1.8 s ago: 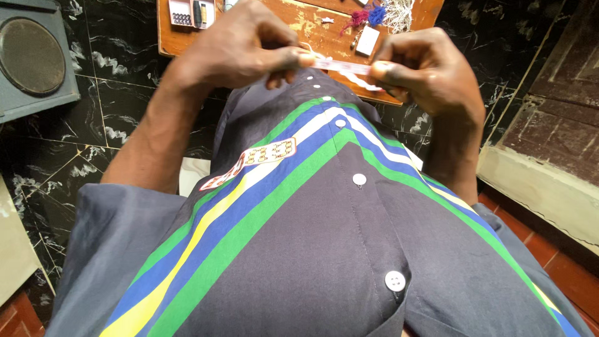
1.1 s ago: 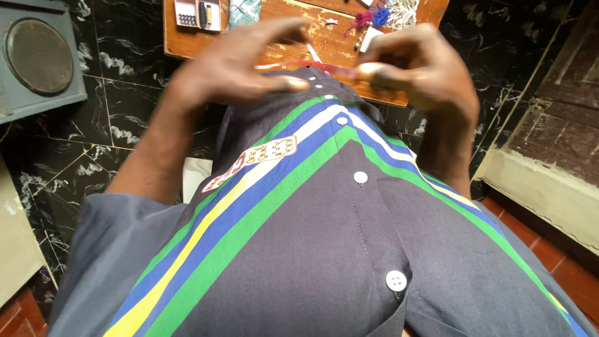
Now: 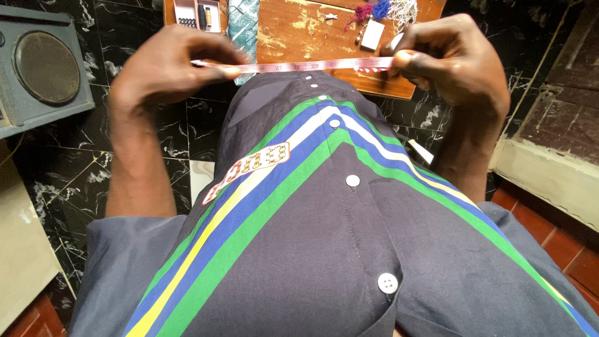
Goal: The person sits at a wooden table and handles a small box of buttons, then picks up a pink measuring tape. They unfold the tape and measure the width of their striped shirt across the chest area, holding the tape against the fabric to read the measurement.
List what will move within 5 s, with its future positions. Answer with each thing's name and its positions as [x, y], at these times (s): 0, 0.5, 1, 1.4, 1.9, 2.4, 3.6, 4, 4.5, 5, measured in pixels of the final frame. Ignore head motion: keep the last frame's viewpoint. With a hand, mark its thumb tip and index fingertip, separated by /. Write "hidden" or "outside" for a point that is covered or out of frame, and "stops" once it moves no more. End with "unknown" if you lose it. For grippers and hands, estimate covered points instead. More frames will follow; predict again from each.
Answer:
pink measuring tape: [314, 66] [341, 62] [318, 53] [311, 50] [312, 53] [342, 67] [305, 51] [353, 88] [339, 68] [319, 67]
left hand: [232, 75]/[246, 59] [323, 59]/[306, 70] [242, 40]/[235, 57] [199, 34]/[199, 51] [188, 56]/[190, 54] [334, 62]/[322, 67] [208, 60]/[213, 62] [329, 71]/[335, 55] [286, 68]/[280, 79] [237, 70]/[235, 77]
right hand: [394, 60]/[393, 66] [361, 61]/[363, 68] [395, 58]/[396, 65] [426, 48]/[427, 60] [437, 44]/[435, 56] [344, 66]/[359, 76] [400, 54]/[398, 57] [335, 73]/[336, 70] [385, 64]/[386, 65] [403, 60]/[404, 63]

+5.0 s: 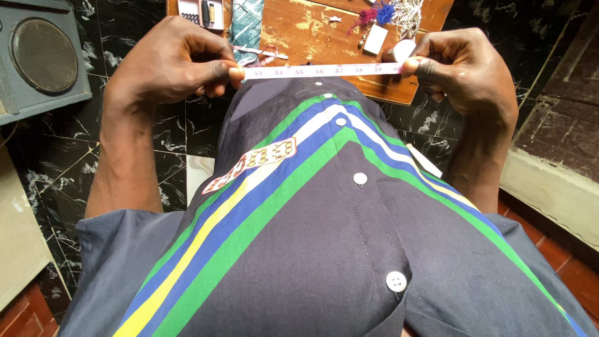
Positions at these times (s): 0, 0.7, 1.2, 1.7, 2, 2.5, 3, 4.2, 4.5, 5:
pink measuring tape: [322, 70] [280, 64] [342, 77] [355, 70] [362, 67] [361, 72] [316, 77] [367, 70] [331, 66] [331, 81]
left hand: [240, 71]/[238, 78] [247, 77]/[236, 29] [333, 75]/[325, 87] [316, 71]/[309, 84] [299, 65]/[292, 81] [299, 69]/[290, 83] [308, 75]/[309, 87] [290, 65]/[286, 81] [320, 76]/[316, 87] [310, 77]/[310, 88]
right hand: [405, 65]/[407, 68] [362, 76]/[361, 82] [350, 67]/[354, 48] [398, 63]/[406, 55] [434, 61]/[439, 56] [429, 66]/[423, 68] [313, 80]/[314, 78] [446, 69]/[443, 72] [376, 90]/[369, 39] [348, 87]/[351, 93]

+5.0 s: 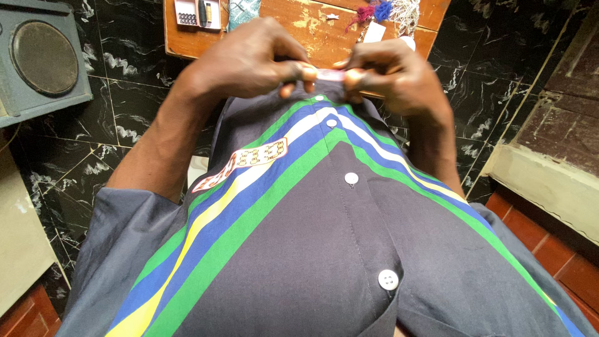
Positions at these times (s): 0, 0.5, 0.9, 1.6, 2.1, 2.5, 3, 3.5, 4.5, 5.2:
pink measuring tape: [330, 76] [353, 64] [357, 63] [318, 75] [352, 65] [365, 66] [323, 65] [357, 69] [407, 94] [412, 93]
left hand: [309, 73]/[310, 83] [288, 58]/[284, 75] [286, 63]/[282, 77] [304, 74]/[304, 84] [292, 64]/[288, 79] [286, 60]/[283, 75] [320, 71]/[321, 80] [304, 63]/[304, 76] [398, 108]/[388, 113] [383, 85]/[372, 97]
right hand: [348, 82]/[352, 88] [419, 66]/[416, 75] [426, 63]/[420, 62] [322, 79]/[329, 85] [414, 68]/[412, 73] [440, 68]/[440, 78] [320, 83]/[319, 76] [408, 75]/[407, 85] [409, 118]/[405, 122] [441, 101]/[437, 108]

